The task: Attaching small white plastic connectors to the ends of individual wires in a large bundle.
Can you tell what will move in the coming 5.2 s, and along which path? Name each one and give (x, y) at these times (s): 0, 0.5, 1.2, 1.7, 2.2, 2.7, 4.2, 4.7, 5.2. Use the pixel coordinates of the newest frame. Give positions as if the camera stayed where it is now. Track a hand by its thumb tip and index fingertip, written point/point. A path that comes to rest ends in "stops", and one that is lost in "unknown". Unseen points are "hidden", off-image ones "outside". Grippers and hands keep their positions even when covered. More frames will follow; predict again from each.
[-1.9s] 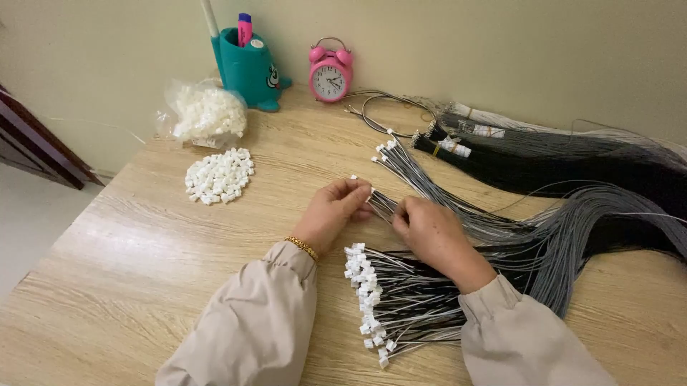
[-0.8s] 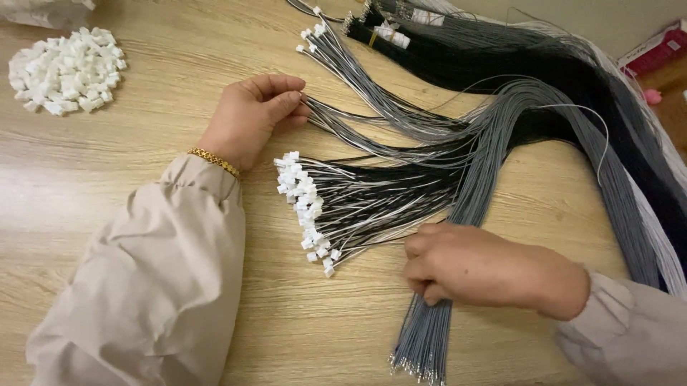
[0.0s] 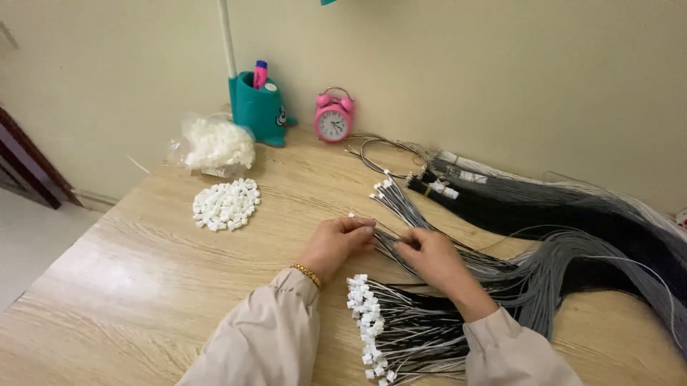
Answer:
small bunch of grey wires: (401, 242) (391, 226) (395, 222) (397, 221) (397, 221) (397, 221) (395, 225) (381, 253) (396, 257)
left hand: (376, 232)/(379, 224) (370, 223)/(373, 222) (362, 226)/(367, 220) (365, 223)/(370, 218) (366, 224)/(371, 220) (367, 224)/(372, 219) (368, 226)/(373, 221) (363, 221)/(367, 216) (360, 224)/(366, 211)
right hand: (392, 250)/(398, 246) (389, 235)/(388, 230) (383, 237)/(388, 235) (387, 229)/(387, 231) (386, 228)/(386, 227) (386, 231)/(387, 230) (385, 227)/(389, 228) (387, 271)/(383, 267) (397, 279)/(401, 278)

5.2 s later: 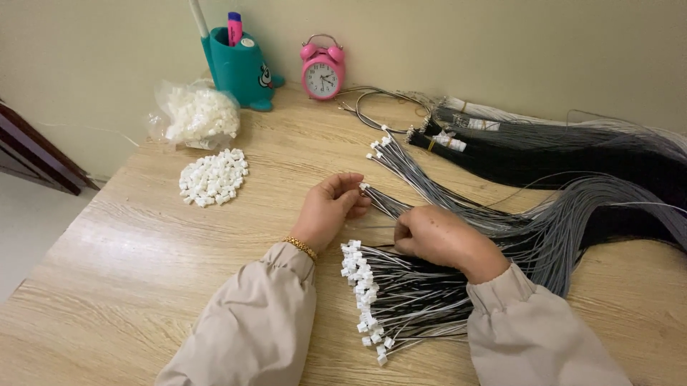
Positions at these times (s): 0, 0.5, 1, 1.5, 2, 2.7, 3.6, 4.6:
bunch of wires with white connectors: (386, 204) (388, 204) (388, 204) (387, 209) (392, 212) stops
small bunch of grey wires: (395, 226) (407, 207) (408, 199) (397, 199) (397, 186) stops
left hand: (356, 194)/(361, 179) (347, 174)/(362, 175) (364, 196)/(366, 188) (366, 193)/(368, 189) (363, 191)/(371, 184) (366, 191)/(371, 186) (366, 198)/(372, 183) (365, 192)/(369, 189)
right hand: (397, 249)/(402, 248) (404, 220)/(413, 220) (404, 212)/(410, 213) (401, 205)/(397, 213) (389, 194)/(389, 190) (390, 193)/(388, 191) (384, 205)/(382, 199) (382, 199)/(385, 195)

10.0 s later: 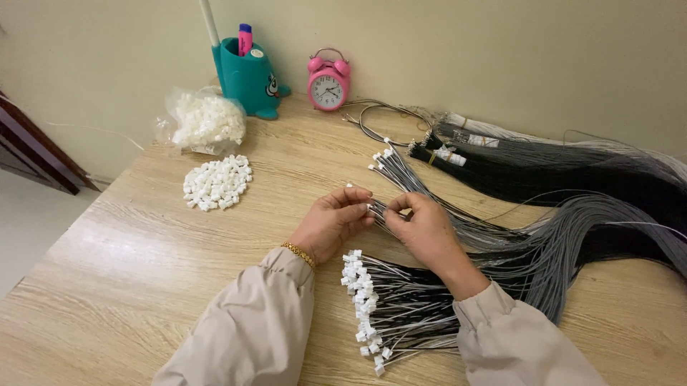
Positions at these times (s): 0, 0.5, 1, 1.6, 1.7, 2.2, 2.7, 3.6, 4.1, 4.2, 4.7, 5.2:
bunch of wires with white connectors: (384, 219) (383, 218) (384, 221) (381, 217) (383, 211) (390, 217) (391, 217) (397, 231) stops
small bunch of grey wires: (399, 213) (400, 213) (398, 215) (386, 218) (379, 234) (382, 245) (385, 238) (392, 210) stops
left hand: (366, 208)/(369, 195) (367, 207)/(368, 194) (371, 209)/(370, 196) (369, 204)/(365, 193) (366, 203)/(363, 193) (366, 201)/(368, 190) (365, 198)/(378, 197) (375, 213)/(378, 205) stops
right hand: (385, 213)/(391, 210) (383, 214)/(389, 213) (381, 216)/(387, 216) (379, 217)/(372, 215) (381, 242)/(376, 240) (377, 248)/(383, 255) (380, 247)/(384, 247) (391, 207)/(388, 214) (388, 216)/(385, 212) (390, 219)/(387, 214) (391, 218)/(394, 214) (391, 220)/(395, 215)

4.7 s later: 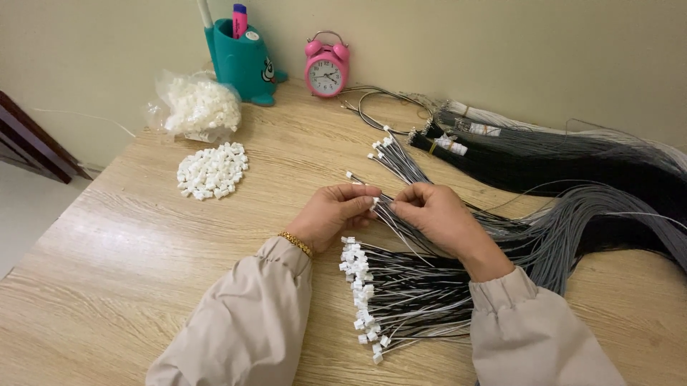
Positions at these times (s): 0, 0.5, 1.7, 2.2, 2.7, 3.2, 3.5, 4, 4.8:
bunch of wires with white connectors: (397, 223) (397, 223) (397, 223) (398, 224) (396, 226) (400, 217) (400, 220) (411, 224) (413, 227)
small bunch of grey wires: (394, 202) (396, 203) (396, 201) (394, 203) (388, 204) (405, 187) hidden hidden hidden
right hand: (390, 208)/(394, 203) (391, 209)/(395, 205) (392, 208)/(397, 204) (389, 209)/(395, 206) (387, 210)/(388, 207) (403, 193)/(404, 189) (402, 198)/(402, 191) outside/(461, 383) outside

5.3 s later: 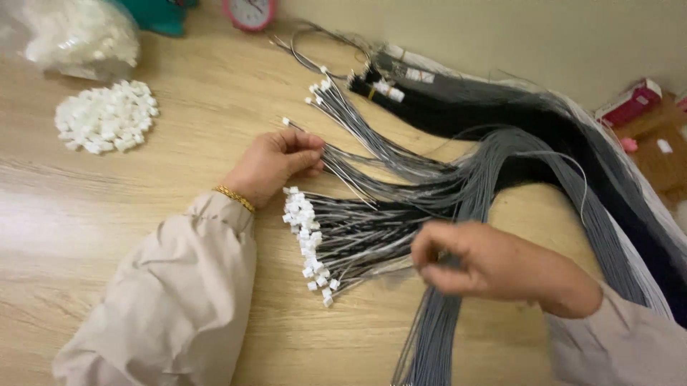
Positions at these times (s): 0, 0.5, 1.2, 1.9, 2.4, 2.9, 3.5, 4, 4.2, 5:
bunch of wires with white connectors: (356, 175) (342, 175) stops
small bunch of grey wires: (425, 281) (344, 151) (340, 140) (333, 142) (338, 137) (343, 137) (343, 143) stops
left hand: (318, 156)/(320, 149) (318, 155)/(319, 146) (319, 150)/(318, 143) (318, 150)/(317, 145) (309, 138)/(314, 146) (313, 144)/(316, 150) (314, 150)/(318, 149) stops
right hand: (426, 276)/(420, 274) (341, 161)/(340, 164) (333, 146)/(334, 153) (332, 149)/(328, 154) (337, 146)/(335, 147) (339, 146)/(337, 145) (326, 157)/(328, 159) (332, 154)/(332, 158) stops

